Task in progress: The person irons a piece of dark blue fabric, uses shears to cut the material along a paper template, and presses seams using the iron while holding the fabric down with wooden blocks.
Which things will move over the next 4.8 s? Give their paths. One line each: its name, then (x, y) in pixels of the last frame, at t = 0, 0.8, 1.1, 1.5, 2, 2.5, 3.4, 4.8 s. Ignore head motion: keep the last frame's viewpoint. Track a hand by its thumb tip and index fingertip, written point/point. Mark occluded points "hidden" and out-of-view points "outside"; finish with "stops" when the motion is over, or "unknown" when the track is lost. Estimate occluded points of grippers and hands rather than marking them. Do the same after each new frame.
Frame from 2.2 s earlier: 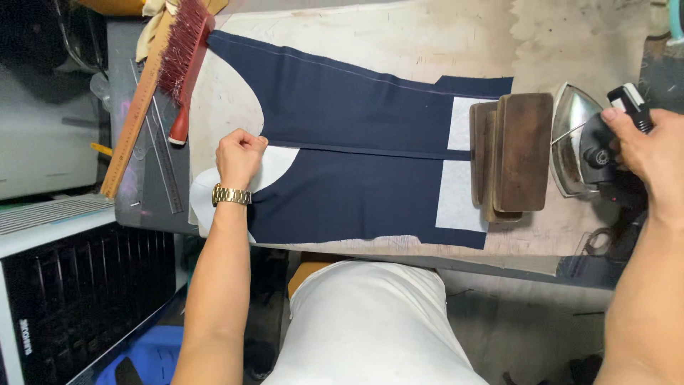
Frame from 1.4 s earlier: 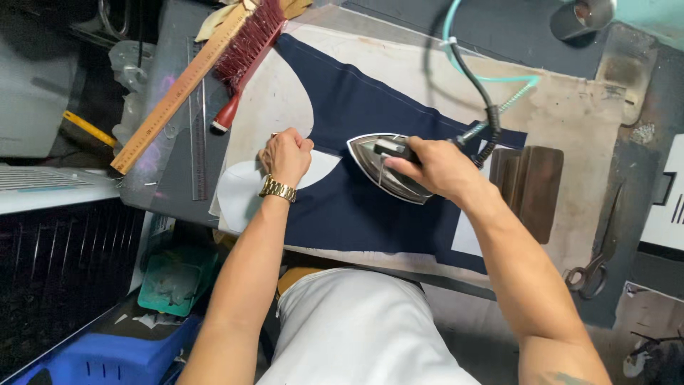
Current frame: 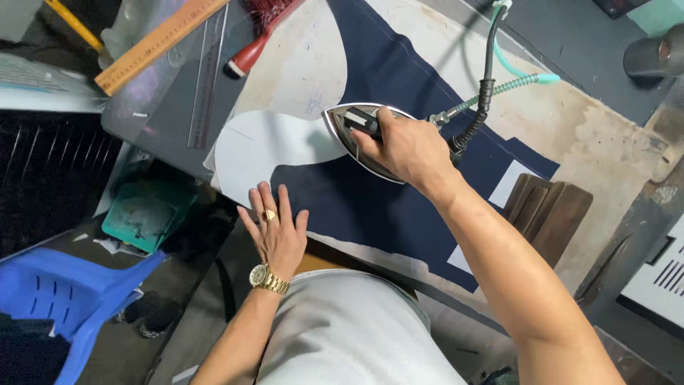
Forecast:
steam iron: (376, 141) (384, 136) (379, 126) (376, 129) (378, 145) (381, 146) (371, 148) (363, 145)
wooden block: (562, 222) (562, 222) (562, 222) (562, 222) (562, 222) (575, 209) (438, 228) (429, 232)
left hand: (306, 209)/(283, 185) (368, 55)/(377, 32) (285, 155)/(277, 131) (287, 192)/(267, 168) (475, 244)/(475, 242) (501, 240)/(500, 245) (418, 255)/(438, 242) (425, 254)/(428, 251)
right hand: (357, 138)/(387, 132) (362, 137)/(389, 134) (357, 133)/(386, 132) (350, 134)/(377, 128) (351, 134)/(373, 124) (351, 131)/(379, 122) (346, 134)/(380, 128) (332, 131)/(369, 122)

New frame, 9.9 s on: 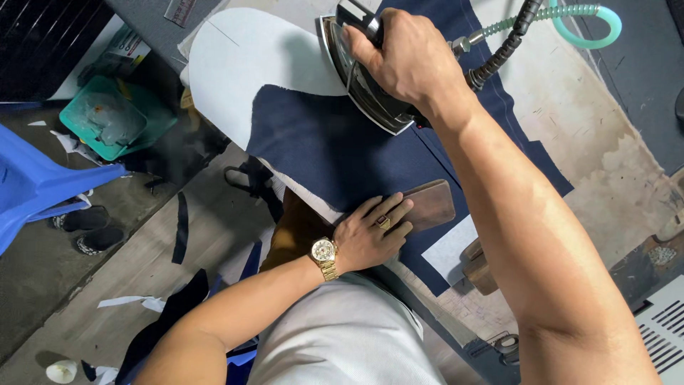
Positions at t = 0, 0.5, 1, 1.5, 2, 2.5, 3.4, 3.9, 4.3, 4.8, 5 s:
steam iron: (372, 68) (372, 68) (371, 67) (373, 66) (372, 67) (366, 57) (335, 6) outside outside outside outside
wooden block: (419, 209) (419, 208) (419, 208) (423, 205) (435, 192) (446, 180) (420, 143) (394, 115) (380, 98) (374, 81) (389, 86)
left hand: (403, 233)/(406, 226) (402, 233)/(406, 226) (403, 232)/(406, 225) (396, 222)/(418, 205) (450, 169)/(443, 184) (432, 154)/(424, 166) (377, 138)/(369, 148) (407, 99)/(398, 110) (400, 83)/(388, 95) (390, 73)/(388, 79) (385, 91)/(412, 87)
right hand: (345, 32)/(390, 52) (344, 31)/(389, 49) (342, 30)/(390, 52) (342, 28)/(392, 52) (346, 30)/(387, 49) (338, 16)/(383, 36) outside outside outside outside outside

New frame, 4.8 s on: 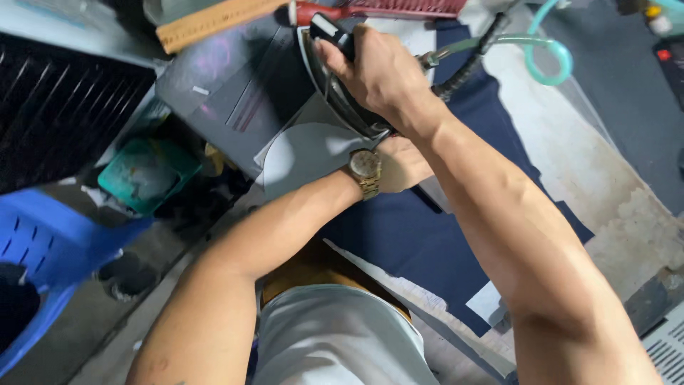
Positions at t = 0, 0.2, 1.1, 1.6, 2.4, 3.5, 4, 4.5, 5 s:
steam iron: (351, 77) (369, 61) (655, 303) (652, 290) (680, 311) stops
wooden block: (430, 192) (435, 184) (421, 170) (434, 189) stops
wooden block: (523, 330) (523, 330) (523, 330) (523, 330) (463, 167) (442, 175) stops
wooden block: (513, 316) (513, 316) (513, 316) (513, 316) (571, 310) (508, 311) (422, 176) stops
left hand: (434, 172)/(430, 173) (425, 177)/(448, 172) (398, 174)/(442, 167) (562, 320)/(569, 302) (456, 205)/(469, 175) (499, 348)/(526, 342) (479, 244)/(496, 233) (490, 281)/(500, 274) (538, 307)/(546, 292)
right hand: (320, 47)/(361, 59) (341, 16)/(389, 50) outside outside (599, 302)/(609, 292) (521, 303)/(560, 281) (519, 311)/(573, 279) (521, 309)/(564, 275) (519, 306)/(559, 274)

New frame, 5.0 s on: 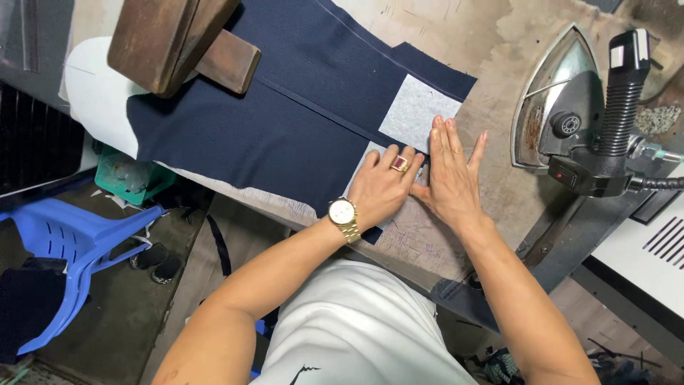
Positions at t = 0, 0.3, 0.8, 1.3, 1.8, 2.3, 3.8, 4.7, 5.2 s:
steam iron: (577, 115) (577, 115) (475, 92) (293, 114) (297, 113) (294, 116) (297, 117) (291, 114) (287, 112)
left hand: (414, 178)/(420, 156) (407, 180)/(417, 155) (412, 189)/(421, 157) (443, 174)/(426, 167) (444, 176)/(430, 168) (441, 180)/(430, 169) (427, 186)/(431, 162) (428, 188)/(427, 167) (428, 187)/(427, 167)
right hand: (405, 186)/(432, 129) (510, 126)/(551, 100) (473, 53)/(486, 71) (258, 104)/(298, 97) (267, 104)/(307, 98) (263, 106)/(304, 101) (263, 112)/(310, 105) (255, 107)/(301, 99) (253, 106)/(298, 97)

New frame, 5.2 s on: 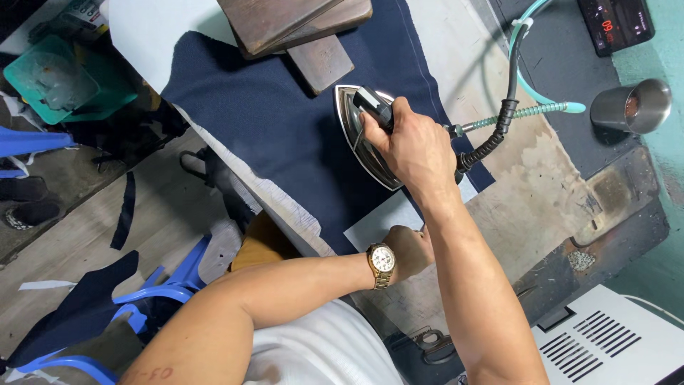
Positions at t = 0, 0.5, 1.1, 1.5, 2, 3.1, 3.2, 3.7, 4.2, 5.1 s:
steam iron: (377, 136) (377, 135) (377, 135) (377, 135) (387, 155) (381, 145) (385, 152) (412, 181) (426, 193) (435, 203)
wooden block: (278, 15) (278, 15) (278, 15) (278, 15) (278, 15) (278, 15) (278, 15) (278, 15) (335, 81) (392, 147)
left hand: (419, 244)/(427, 227) (418, 244)/(428, 226) (420, 243)/(427, 225) (419, 244)/(429, 226) (419, 245)/(430, 228) (418, 245)/(431, 228) (418, 247)/(429, 231) (424, 264)/(419, 270) unknown
right hand: (362, 117)/(395, 129) (361, 119)/(396, 128) (360, 118)/(395, 127) (360, 116)/(394, 127) (374, 140)/(406, 151) (369, 127)/(402, 141) (374, 137)/(407, 150) (400, 172)/(431, 182) (408, 187)/(443, 200) (421, 198)/(448, 213)

